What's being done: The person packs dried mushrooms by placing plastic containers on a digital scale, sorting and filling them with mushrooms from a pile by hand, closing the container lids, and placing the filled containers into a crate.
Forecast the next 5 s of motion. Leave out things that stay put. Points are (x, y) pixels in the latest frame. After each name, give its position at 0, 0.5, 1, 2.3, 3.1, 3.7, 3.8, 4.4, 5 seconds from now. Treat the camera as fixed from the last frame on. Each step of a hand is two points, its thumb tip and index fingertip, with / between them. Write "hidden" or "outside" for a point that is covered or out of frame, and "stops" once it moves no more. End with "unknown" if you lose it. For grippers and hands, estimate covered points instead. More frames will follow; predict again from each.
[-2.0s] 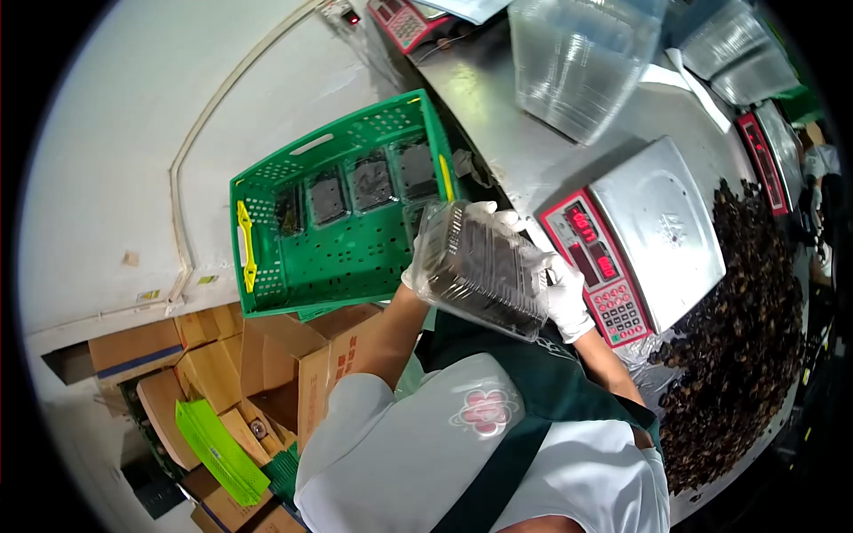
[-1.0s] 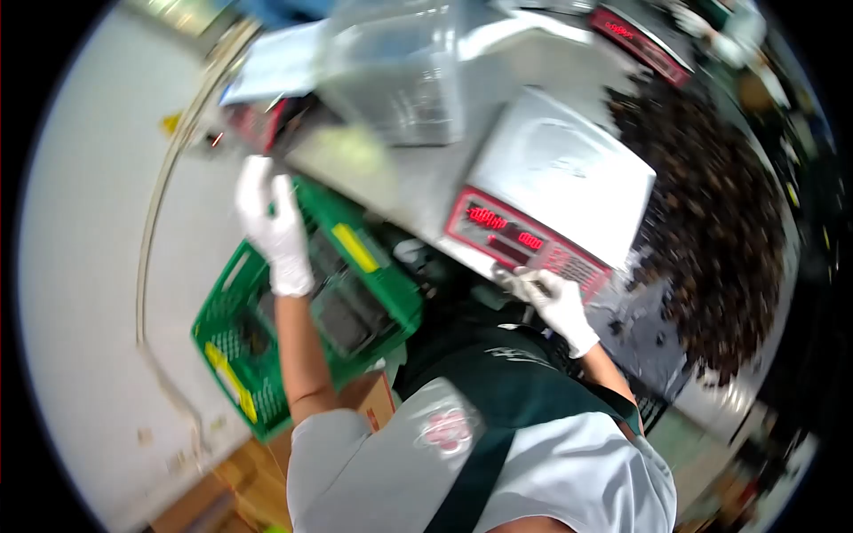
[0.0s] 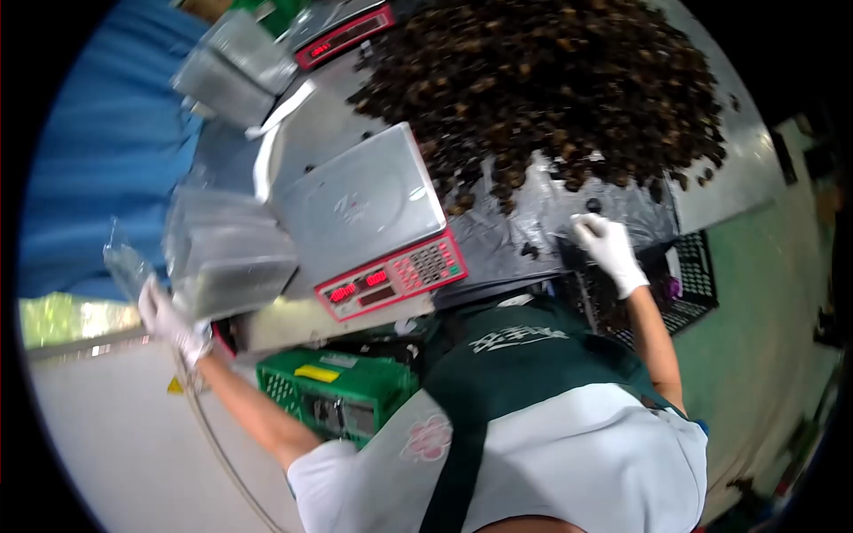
clear plastic clamshell container: (131, 266) (339, 216) (349, 199) stops
handful of dark mushrooms: hidden hidden hidden hidden (513, 208) (529, 205) (523, 195) (495, 168) (325, 220)
left hand: (153, 282)/(152, 280) (388, 260)/(370, 250) (518, 141)/(490, 107) (527, 229)/(494, 170) (525, 236)/(495, 181) (525, 224)/(502, 162) (525, 216)/(499, 156) (510, 189)/(493, 152) (329, 236)/(307, 209)
right hand: (576, 226)/(576, 222) (579, 187)/(578, 179) (561, 105)/(573, 76) (553, 172)/(569, 146) (517, 226)/(513, 193) (553, 220)/(548, 161) (545, 209)/(537, 154) (515, 182)/(493, 152) (337, 216)/(321, 199)

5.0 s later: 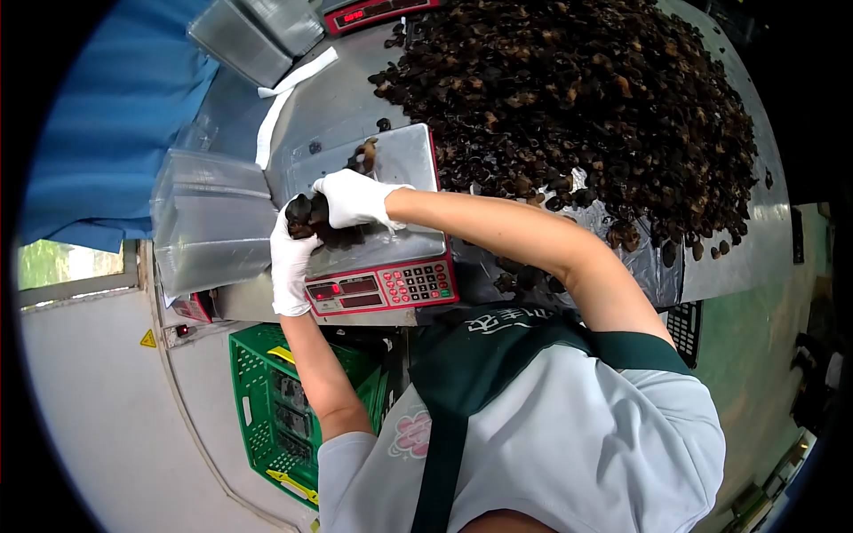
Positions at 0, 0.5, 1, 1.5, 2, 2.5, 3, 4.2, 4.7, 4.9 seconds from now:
handful of dark mushrooms: (320, 217) (353, 214) (353, 214) (353, 214) (353, 214) (353, 214) (353, 214) hidden hidden hidden
handful of dark mushrooms: hidden hidden hidden hidden (555, 246) (571, 247) (548, 216) hidden hidden hidden
left hand: (321, 236)/(303, 200) (366, 231)/(320, 189) (512, 262)/(508, 215) (522, 293)/(529, 259) (509, 300)/(511, 237) (537, 279)/(552, 208) (553, 239)/(553, 207) (272, 234)/(263, 219) (286, 253)/(282, 242) (306, 239)/(294, 222)
right hand: (333, 219)/(319, 195) (496, 176)/(496, 139) (575, 255)/(575, 222) (526, 228)/(521, 208) (644, 270)/(643, 262) (594, 274)/(607, 211) (556, 228)/(553, 218) (490, 158)/(482, 123) (409, 167)/(401, 129) (421, 155)/(408, 138)

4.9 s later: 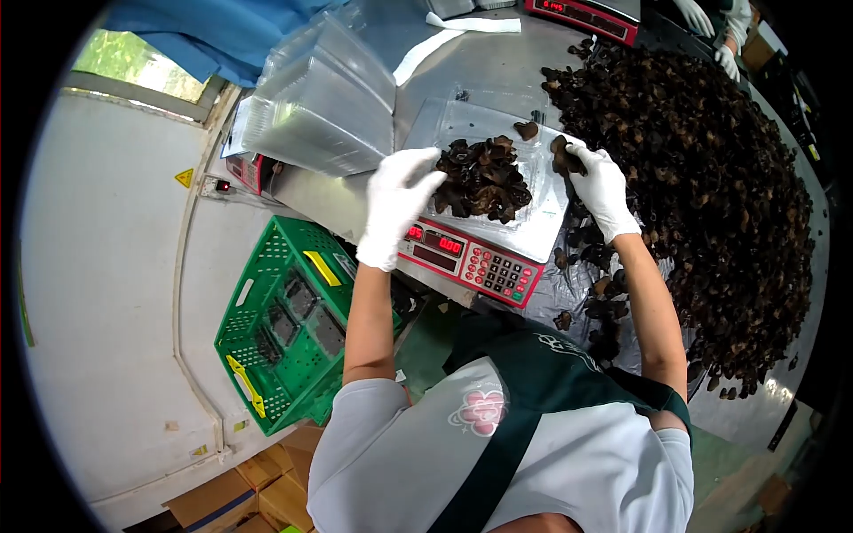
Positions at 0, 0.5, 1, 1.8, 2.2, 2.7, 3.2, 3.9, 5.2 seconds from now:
clear plastic clamshell container: (485, 160) (485, 160) (485, 160) (485, 160) (486, 164) (491, 178) (494, 176) (500, 187) (503, 185)
large brown mushroom piece: (565, 157) (512, 164) (522, 170) (522, 170) hidden hidden hidden hidden hidden
left hand: (437, 176)/(434, 154) (467, 179)/(476, 164) (573, 288)/(582, 251) (462, 178)/(451, 155) (429, 171)/(431, 162) (425, 172)/(436, 162) (437, 176)/(433, 153) (466, 198)/(461, 173) (527, 136)/(531, 125)
right hand: (572, 169)/(570, 147) (529, 188)/(519, 159) (601, 277)/(592, 275) (604, 277)/(607, 262) (524, 180)/(535, 147) (525, 223)/(539, 178) (542, 149)/(543, 129) (516, 190)/(505, 174) (622, 206)/(625, 193)

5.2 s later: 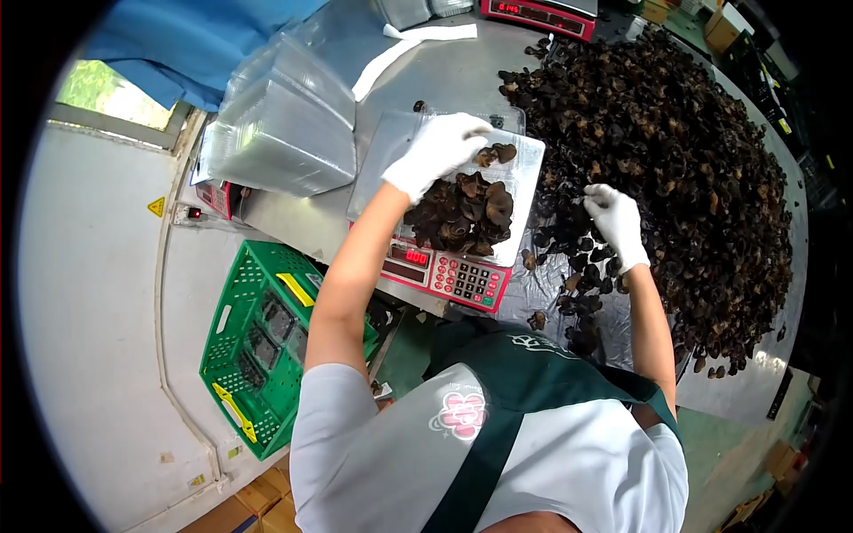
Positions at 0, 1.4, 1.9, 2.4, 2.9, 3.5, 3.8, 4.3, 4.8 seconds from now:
clear plastic clamshell container: (464, 193) (464, 193) (464, 193) (464, 193) (464, 192) (462, 183) (461, 209) (460, 211) (459, 276)
left hand: (483, 142)/(487, 130) (567, 280)/(575, 266) (539, 315)/(548, 313) (534, 305)/(539, 293) (441, 216)/(431, 183) (379, 111)/(403, 113) (345, 180)/(386, 171) (403, 243)/(407, 241) (418, 275)/(404, 242)
right hand: (585, 202)/(588, 188) (629, 353)/(625, 345) (604, 316)/(606, 306) (539, 256)/(541, 236) (496, 231)/(494, 186) (530, 136)/(529, 123) (522, 212)/(520, 192) (507, 247)/(509, 247) (523, 262)/(524, 260)

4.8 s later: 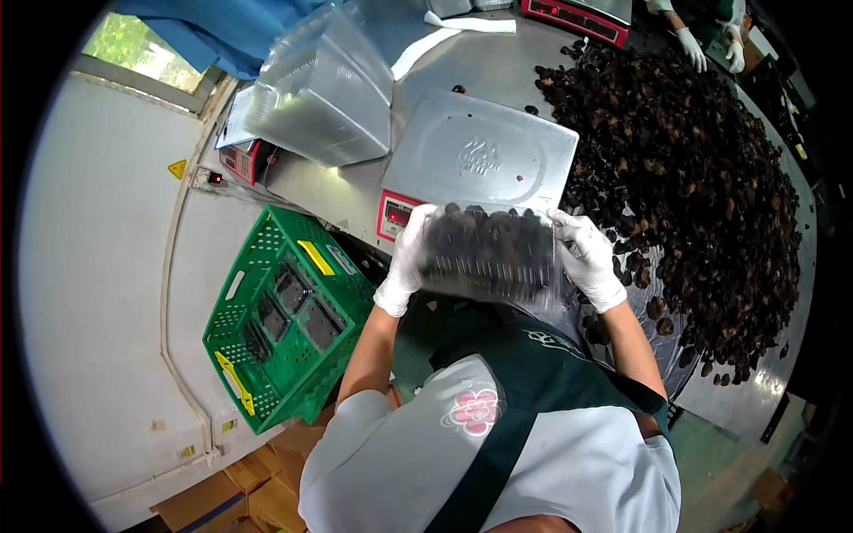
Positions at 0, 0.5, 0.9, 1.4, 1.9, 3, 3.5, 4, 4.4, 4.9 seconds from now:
clear plastic clamshell container: (488, 253) (440, 284) (393, 294) (292, 291) (311, 352) hidden hidden hidden hidden hidden
clear plastic clamshell container: hidden hidden hidden hidden hidden (297, 55) (471, 164) (493, 156) stops
left hand: (451, 245)/(442, 210) (369, 253)/(364, 241) (319, 273)/(306, 248) (253, 303)/(267, 290) (293, 337)/(285, 346) (274, 105)/(267, 100) (456, 208)/(447, 193) (572, 308)/(591, 281) (594, 253)/(598, 246) (644, 245)/(644, 195)
right hand: (556, 240)/(560, 236) (497, 257)/(491, 252) (424, 256)/(419, 258) (362, 306)/(355, 294) (376, 301)/(373, 290) (536, 334)/(541, 330) (587, 344)/(630, 333) (592, 323)/(634, 305) (639, 283)/(668, 271) (692, 246)/(720, 239)

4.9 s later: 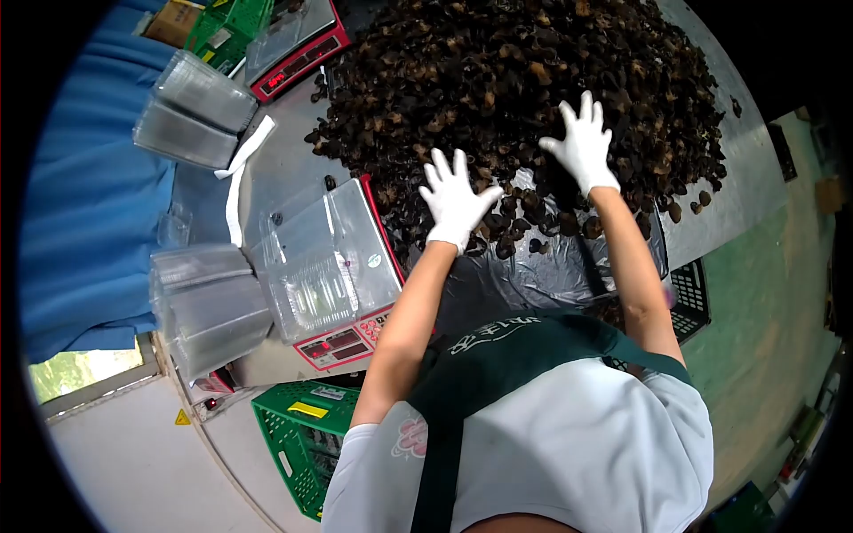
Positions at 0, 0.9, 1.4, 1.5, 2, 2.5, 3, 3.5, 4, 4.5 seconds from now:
handful of dark mushrooms: hidden (512, 250) (504, 276) (506, 282) (520, 274) (528, 274) (497, 275) (322, 276) stops
left hand: (497, 191)/(457, 151) (499, 246)/(476, 212) (499, 301)/(500, 270) (496, 308)/(497, 277) (487, 317)/(476, 251) (501, 311)/(512, 247) (489, 282)/(491, 245) (335, 280)/(298, 244) (314, 306)/(288, 263) (394, 282)/(394, 256)
right hand: (543, 140)/(564, 104) (530, 207)/(537, 173) (510, 294)/(508, 262) (514, 302)/(511, 270) (552, 280)/(574, 228) (548, 299)/(552, 235) (501, 294)/(500, 245) (341, 283)/(307, 243) (352, 251)/(337, 225) (499, 285)/(483, 257)

